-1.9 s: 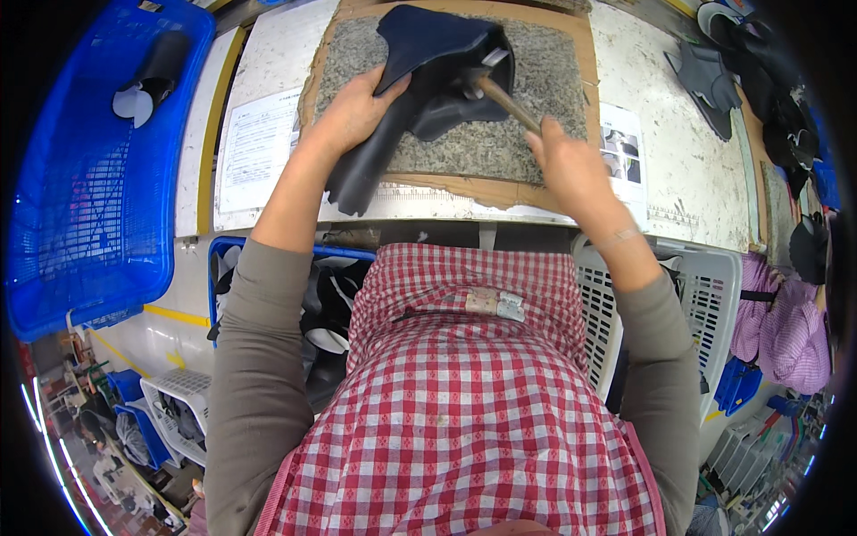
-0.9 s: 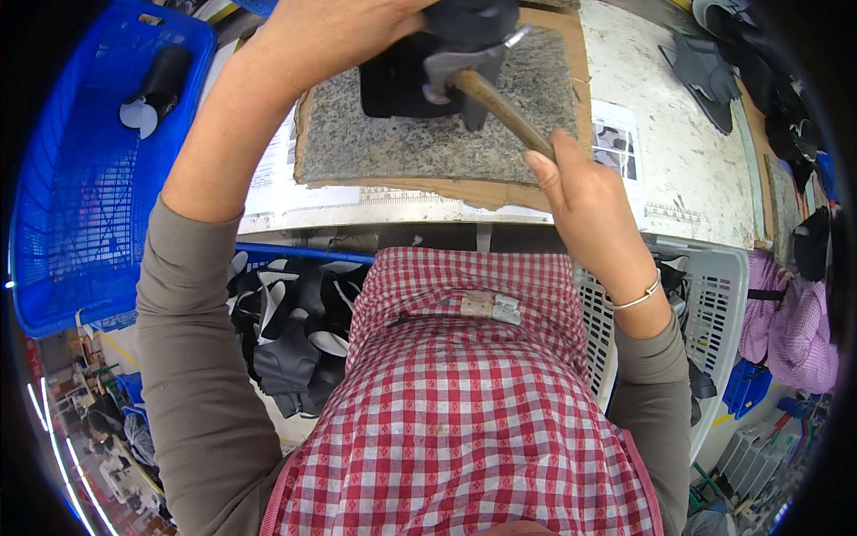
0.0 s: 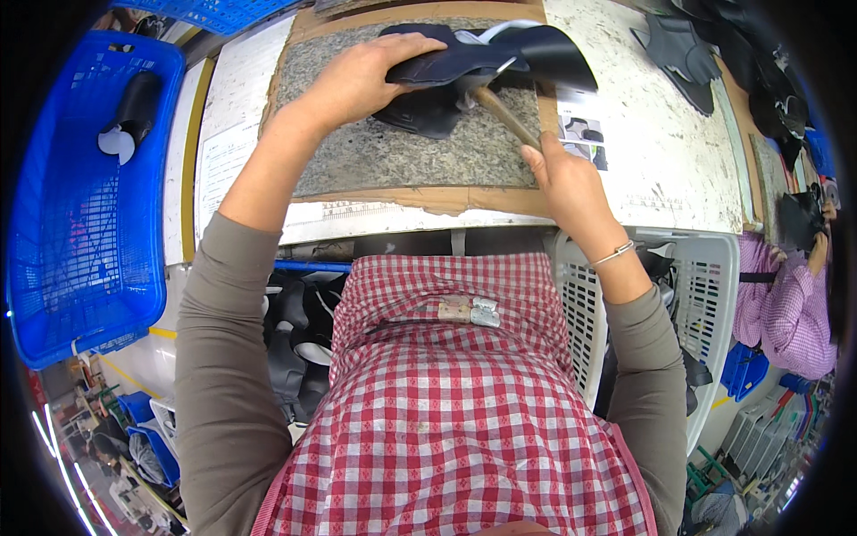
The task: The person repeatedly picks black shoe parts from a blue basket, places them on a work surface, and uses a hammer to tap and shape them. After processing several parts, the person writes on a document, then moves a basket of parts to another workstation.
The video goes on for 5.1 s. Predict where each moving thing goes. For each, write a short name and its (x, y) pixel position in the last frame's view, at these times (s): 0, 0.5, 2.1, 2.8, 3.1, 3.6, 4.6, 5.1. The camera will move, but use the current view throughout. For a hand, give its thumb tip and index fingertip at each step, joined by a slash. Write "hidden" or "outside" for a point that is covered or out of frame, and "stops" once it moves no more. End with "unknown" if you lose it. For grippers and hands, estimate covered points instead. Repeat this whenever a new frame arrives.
wooden-handled hammer: (498, 110) (477, 77) (345, 118) (329, 129) (324, 124) (527, 186) (456, 83) (462, 89)
black leather shoe upper: (131, 114) (131, 114) (131, 114) (175, 90) (194, 81) (347, 81) (387, 97) (387, 98)
left hand: (423, 70)/(445, 40) (431, 38)/(439, 19) (163, 164)/(164, 157) (163, 122)/(164, 114) (146, 114)/(143, 95) (274, 102)/(284, 76) (392, 56)/(387, 42) (385, 59)/(385, 44)
right hand: (522, 147)/(545, 146) (515, 127)/(537, 116) (378, 125)/(374, 104) (365, 138)/(365, 116) (359, 138)/(359, 114) (553, 222)/(565, 214) (486, 126)/(509, 114) (487, 133)/(514, 121)

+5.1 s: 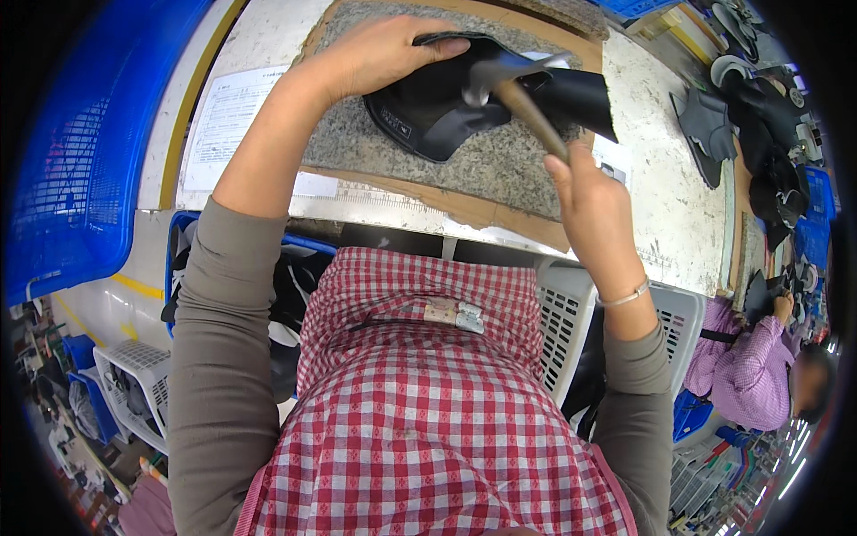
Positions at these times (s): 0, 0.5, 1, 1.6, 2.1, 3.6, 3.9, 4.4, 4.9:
wooden-handled hammer: (522, 107) (482, 145) (585, 121) (506, 156) (526, 107) (502, 156) (564, 110) (617, 145) (617, 145)
black leather shoe upper: (462, 94) (478, 75) (455, 81) (425, 90) (400, 102) hidden hidden hidden hidden
left hand: (463, 51)/(459, 34) (410, 68)/(393, 28) unknown
right hand: (535, 158)/(561, 154) (506, 190)/(528, 176) (586, 221)/(605, 212) (523, 200)/(543, 201) (546, 172)/(570, 175) (528, 196)/(544, 173) (568, 156)/(584, 144) (701, 167)/(706, 165) (699, 150)/(703, 147)

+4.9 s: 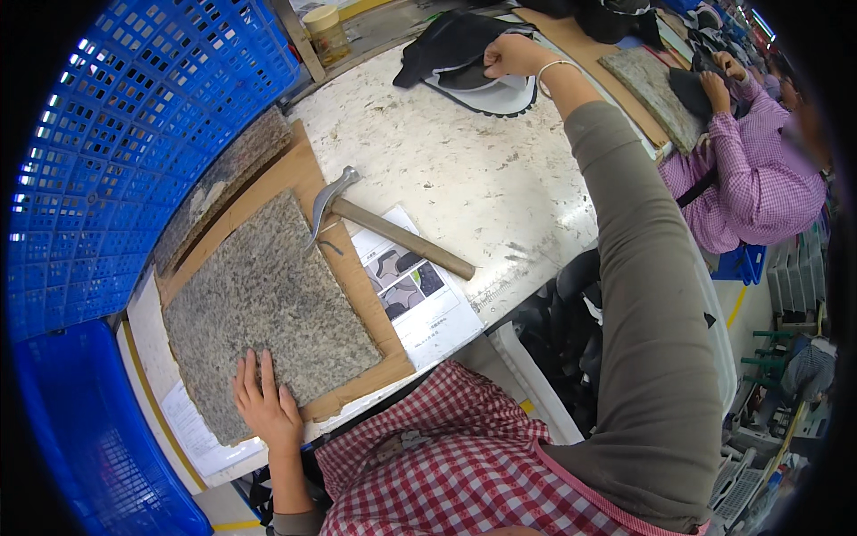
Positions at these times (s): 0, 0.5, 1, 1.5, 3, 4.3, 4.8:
flat dark grey shoe piece: (458, 51) (467, 51) (491, 43) stops
lined notebook: hidden hidden hidden hidden hidden (291, 455) (250, 535)
left hand: (281, 386)/(265, 353) (280, 384)/(265, 353) (267, 375)/(255, 345) (298, 453)/(280, 442) (304, 386)/(304, 384) (273, 469)/(265, 450) outside
right hand: (491, 75)/(492, 66) (465, 109)/(461, 89) (503, 257)/(521, 219) (487, 354)/(495, 323) (254, 450)/(240, 449) (259, 432)/(237, 437) (262, 501)/(255, 475)

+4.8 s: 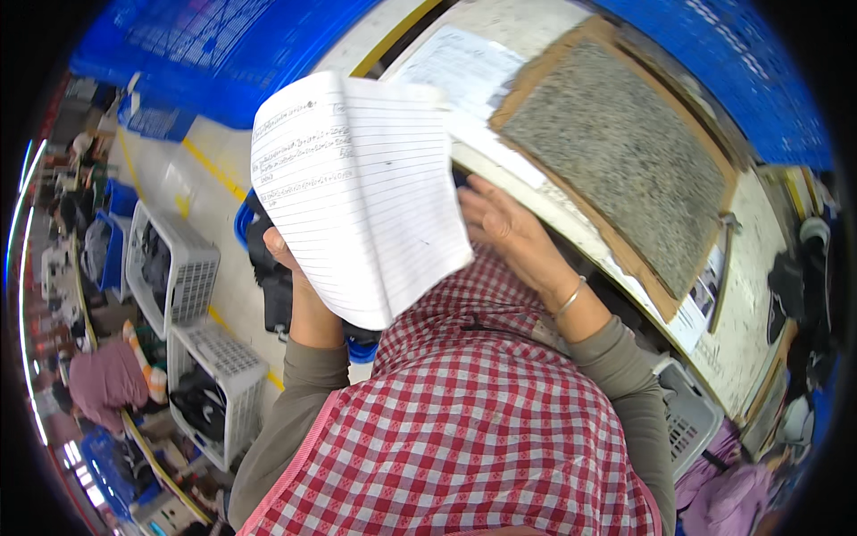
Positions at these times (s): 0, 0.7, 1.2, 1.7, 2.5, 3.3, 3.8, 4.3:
lined notebook: (359, 194) (660, 205) (663, 203) (658, 199) (660, 195) (664, 188) stops
ballpoint pen: hidden hidden hidden (732, 106) (707, 155) (678, 192) stops
left hand: (289, 226)/(325, 171) (665, 271)/(693, 237) (663, 254)/(682, 212) (642, 260)/(665, 221) (637, 258)/(666, 212) (627, 219)/(636, 183) (627, 214)/(634, 177) (630, 213)/(631, 177)
right hand: (489, 209)/(476, 179) (693, 247)/(693, 242) (691, 140)/(696, 143) (725, 134)/(723, 123) (732, 175)/(719, 160) (642, 160)/(654, 179) stops

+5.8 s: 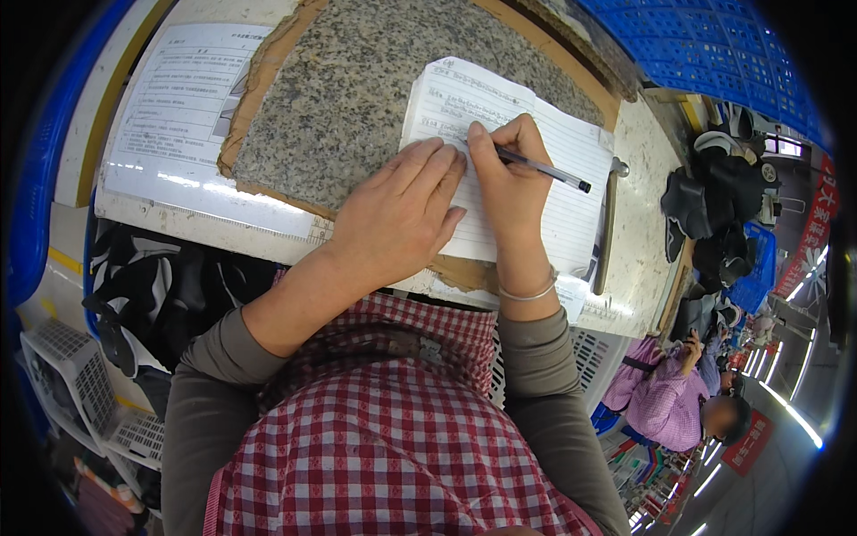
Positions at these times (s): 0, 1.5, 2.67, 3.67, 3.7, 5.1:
lined notebook: (506, 163) (505, 182) (232, 293) hidden hidden hidden
ballpoint pen: (536, 165) (520, 283) (445, 358) (577, 109) (580, 99) hidden
left hand: (456, 212)/(455, 160) (436, 253)/(450, 188) (231, 356)/(221, 285) (248, 285)/(253, 282) (251, 296)/(255, 294) (277, 319)/(266, 301)
right hand: (472, 127)/(494, 153) (474, 269)/(513, 233) (378, 363)/(377, 309) (588, 137)/(595, 137) (592, 123)/(598, 122) (530, 117)/(554, 82)

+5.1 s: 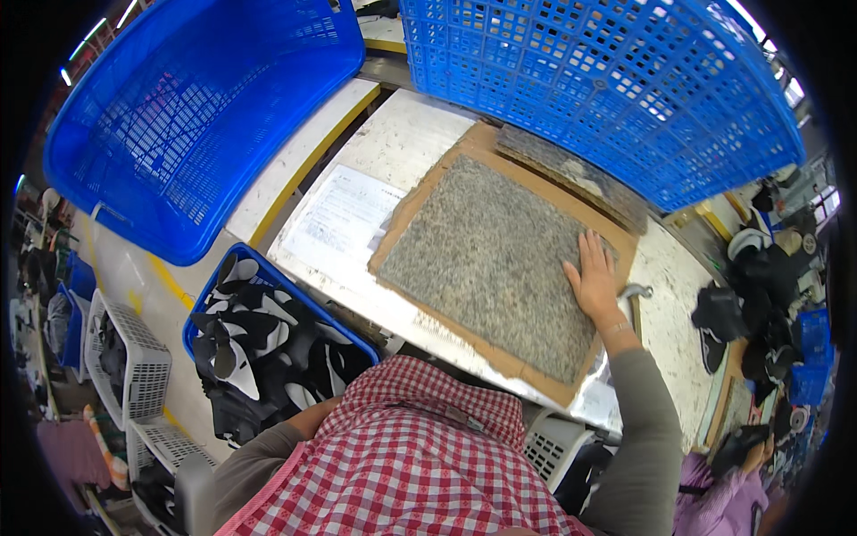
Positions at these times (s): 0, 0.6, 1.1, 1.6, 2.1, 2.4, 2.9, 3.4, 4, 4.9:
large blue plastic basket: (188, 114) (188, 114) (188, 114) (188, 114) (160, 98) (84, 161) (72, 296) (143, 526) outside (246, 519)
green stool with pink striped cushion: hidden (347, 446) (392, 487) (344, 502) (344, 502) (344, 502) (344, 502) (344, 502) hidden hidden
left hand: (357, 407)/(350, 392) (379, 445)/(359, 424) (408, 479)/(387, 468) (220, 332)/(197, 325) (135, 218)/(133, 224) (79, 249)/(81, 257) (63, 420)/(68, 432) unknown
right hand: (566, 265)/(584, 236) (577, 272)/(582, 245) (588, 265)/(597, 241) (461, 248)/(458, 219) (392, 246)/(387, 232) (398, 239)/(391, 217) (226, 232)/(219, 252) (168, 429)/(172, 424) (250, 516)/(260, 511) (394, 461)/(399, 460)

